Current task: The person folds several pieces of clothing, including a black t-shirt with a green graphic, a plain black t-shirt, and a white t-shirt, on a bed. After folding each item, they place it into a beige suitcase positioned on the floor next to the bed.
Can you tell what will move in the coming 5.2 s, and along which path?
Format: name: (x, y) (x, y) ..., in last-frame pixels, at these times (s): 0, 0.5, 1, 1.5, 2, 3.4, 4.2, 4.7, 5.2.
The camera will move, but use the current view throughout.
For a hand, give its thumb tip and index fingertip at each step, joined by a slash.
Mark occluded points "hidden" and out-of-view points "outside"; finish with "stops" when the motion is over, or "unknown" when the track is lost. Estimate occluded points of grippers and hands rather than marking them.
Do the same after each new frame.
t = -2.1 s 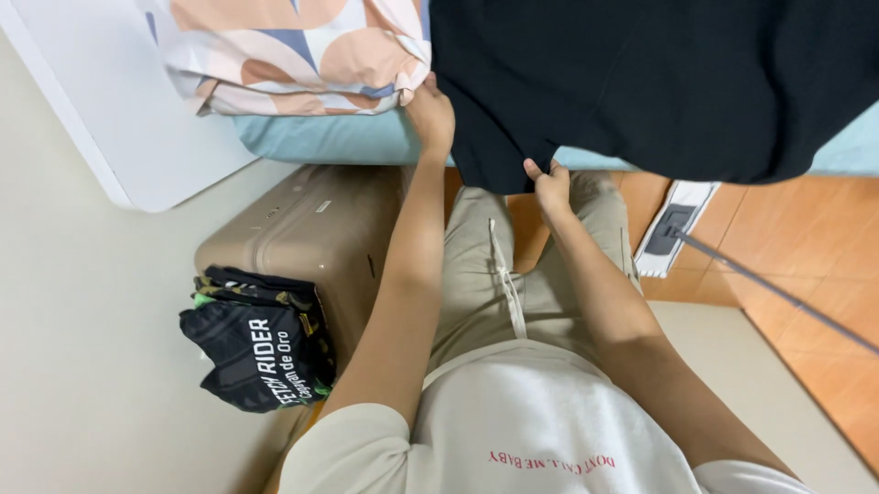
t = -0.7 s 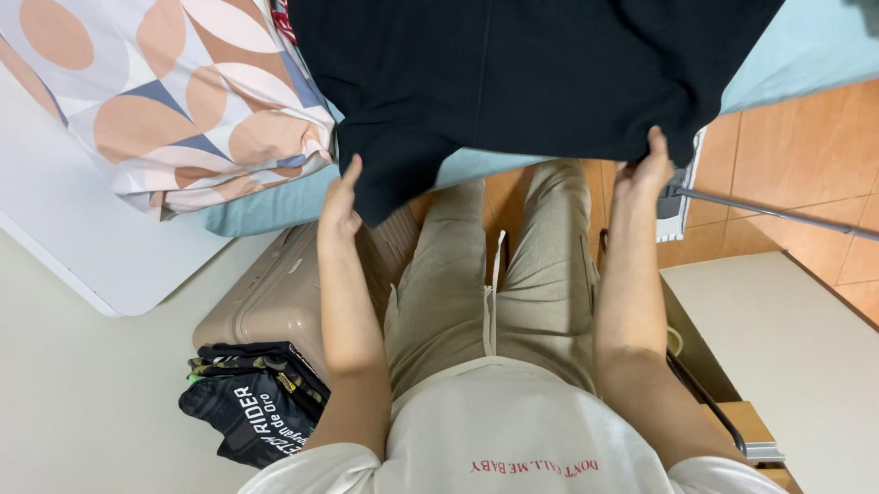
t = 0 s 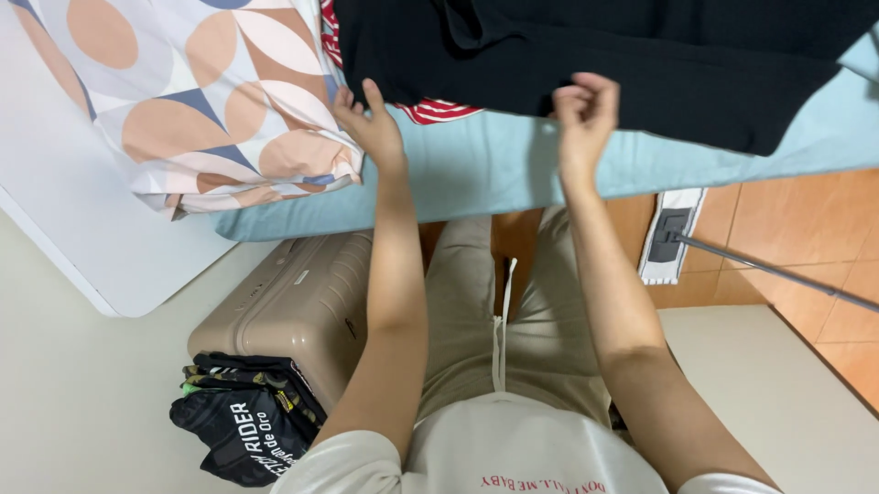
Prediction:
black t-shirt with GENERALIZE print: (584, 62) (578, 46) (584, 42) (599, 39) (604, 25) (567, 41) (578, 64) (579, 94) (582, 92)
left hand: (369, 82)/(346, 82) (346, 49)/(354, 50) (382, 79)/(371, 43) outside outside (458, 76)/(446, 84) (414, 118)/(407, 109) (447, 163)/(424, 152) (461, 146)/(450, 143)
right hand: (563, 88)/(578, 78) (486, 80)/(515, 59) (522, 36)/(558, 4) outside (529, 47)/(517, 39) (631, 110)/(648, 126) (680, 131)/(665, 136) (677, 163)/(698, 152) (673, 129)/(693, 129)

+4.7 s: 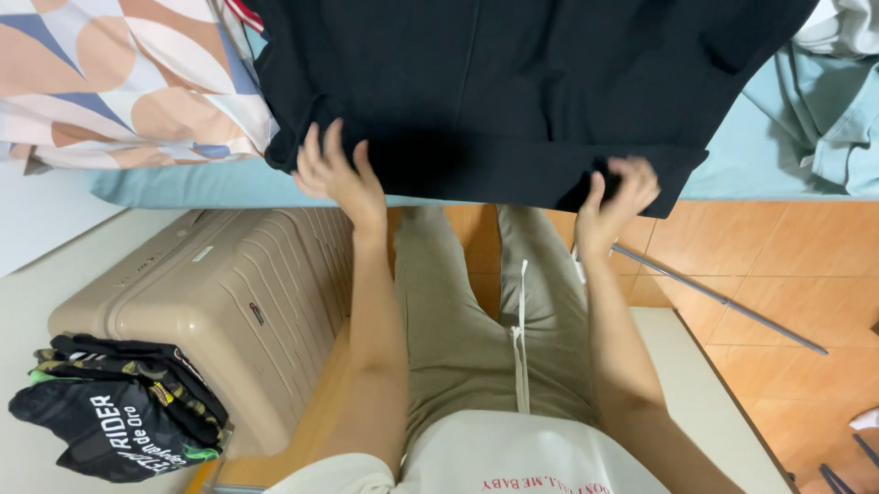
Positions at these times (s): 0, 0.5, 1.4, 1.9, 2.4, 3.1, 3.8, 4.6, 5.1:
black t-shirt with GENERALIZE print: (508, 89) (511, 87) (501, 66) (491, 68) (481, 70) (451, 94) (430, 86) (486, 93) (506, 89)
left hand: (361, 143)/(333, 127) (377, 125)/(366, 120) (464, 61)/(451, 24) unknown
right hand: (592, 175)/(612, 168) (592, 141)/(609, 144) (509, 117)/(509, 79) unknown

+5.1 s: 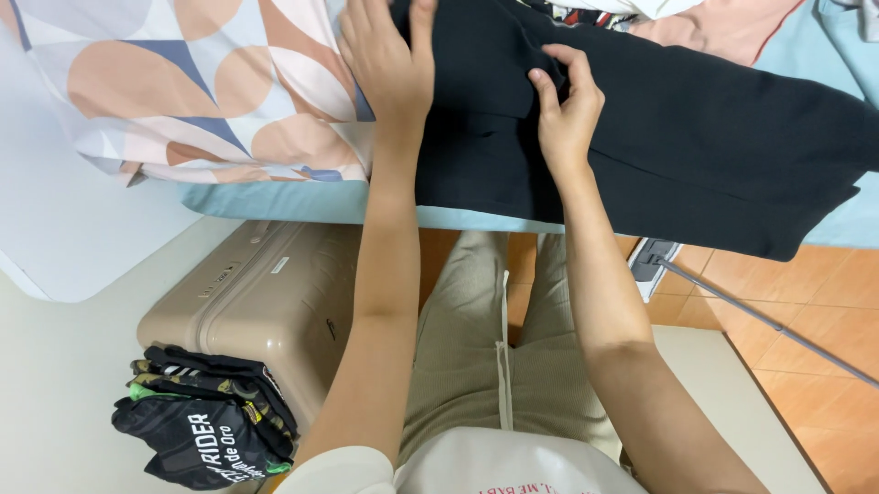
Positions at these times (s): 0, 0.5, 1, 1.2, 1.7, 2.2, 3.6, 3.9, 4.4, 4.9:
black t-shirt with GENERALIZE print: (611, 130) (619, 151) (583, 144) (553, 160) (580, 176) (448, 169) (553, 210) (628, 144) (613, 137) (677, 153)
left hand: outside (562, 111)/(533, 76) (743, 257)/(754, 200) (710, 237)/(759, 214) (731, 280)/(770, 252) (397, 206)/(381, 204) (436, 187)/(466, 150) (472, 180)/(520, 164) (538, 168)/(495, 153) (483, 157)/(496, 122)
right hand: (537, 67)/(550, 49) (603, 108)/(624, 84) (790, 134)/(820, 97) (774, 148)/(829, 106) (838, 156)/(872, 134) (440, 88)/(451, 97) (491, 318)/(474, 304) (583, 255)/(556, 230) (688, 135)/(733, 116) (866, 165)/(862, 129)

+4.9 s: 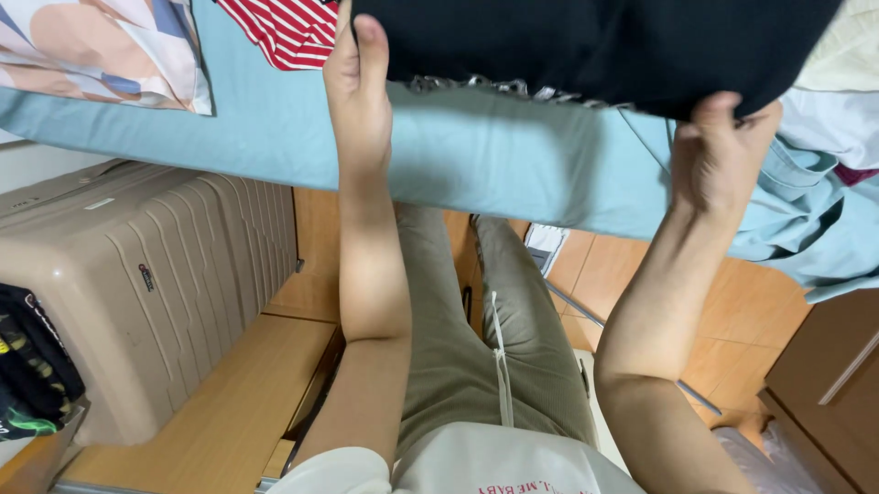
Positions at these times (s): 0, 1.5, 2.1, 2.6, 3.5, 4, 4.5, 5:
black t-shirt with GENERALIZE print: (577, 48) (122, 235) outside outside outside stops
left hand: (369, 21)/outside outside/(20, 376) outside outside (129, 247)/(29, 170) outside outside outside
right hand: (726, 102)/(723, 74) (59, 246)/(71, 192) outside outside (248, 150)/(211, 85) outside outside outside

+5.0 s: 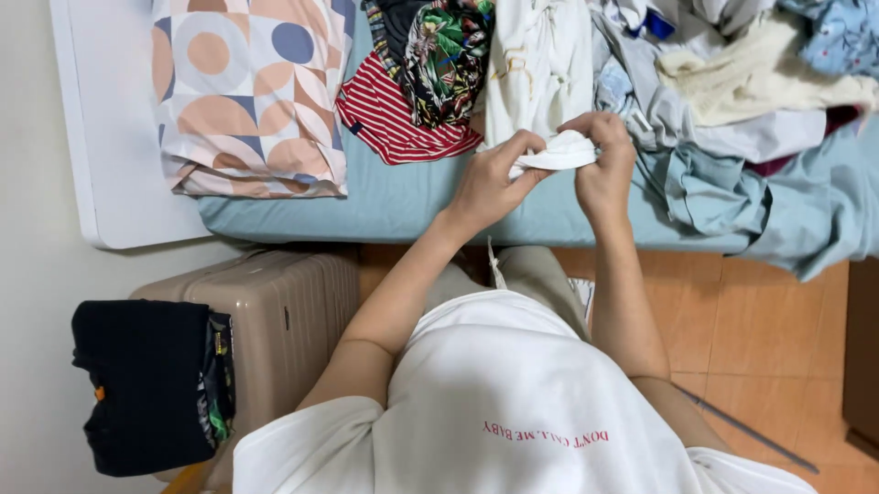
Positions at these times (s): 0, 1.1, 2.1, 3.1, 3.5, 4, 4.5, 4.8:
white t-shirt with yellow print: (541, 89) (540, 225) (496, 222) (518, 202) (552, 206) (495, 217) (526, 221) (516, 200)
left hand: (549, 162)/(543, 144) (534, 277)/(528, 232) (500, 253)/(482, 205) (446, 195)/(460, 190) (540, 239)/(510, 234) (462, 221)/(478, 216) (517, 254)/(511, 233) (448, 223)/(454, 207)
right hand: (578, 147)/(567, 128) (574, 228)/(562, 207) (539, 252)/(537, 243) (563, 224)/(565, 203) (559, 224)/(591, 184) (522, 266)/(508, 255) (551, 239)/(552, 226) (584, 222)/(579, 210)

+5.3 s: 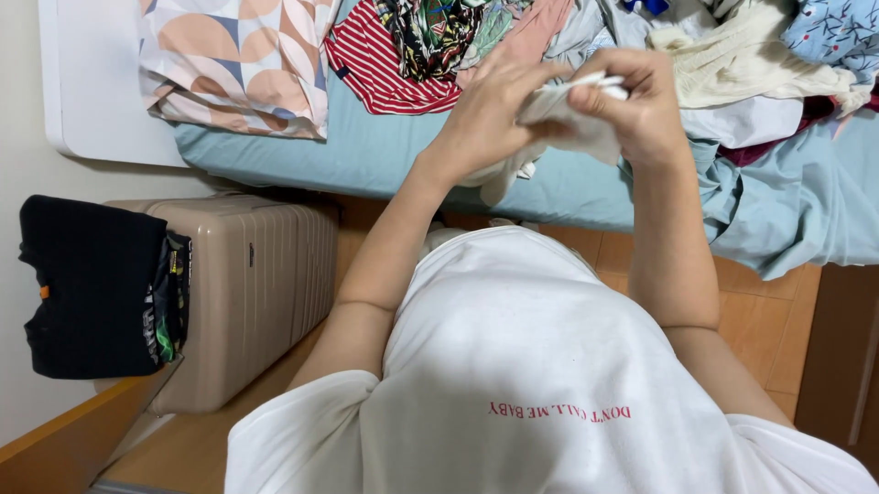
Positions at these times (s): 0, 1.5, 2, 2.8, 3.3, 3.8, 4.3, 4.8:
white t-shirt with yellow print: (549, 130) (512, 91) (543, 98) (523, 120) (531, 58) (556, 116) (544, 78) (556, 97)
left hand: (572, 144)/(578, 43) (516, 26)/(540, 18) (508, 117)/(504, 117) (517, 45)/(546, 42) outside (550, 120)/(542, 107) (551, 47)/(543, 5) (513, 117)/(520, 85)
right hand: (572, 98)/(577, 97) (527, 108)/(535, 90) (585, 46)/outside (561, 120)/(569, 77) (624, 42)/(619, 50) (589, 37)/(582, 19) (555, 119)/(545, 112) (632, 41)/(617, 16)

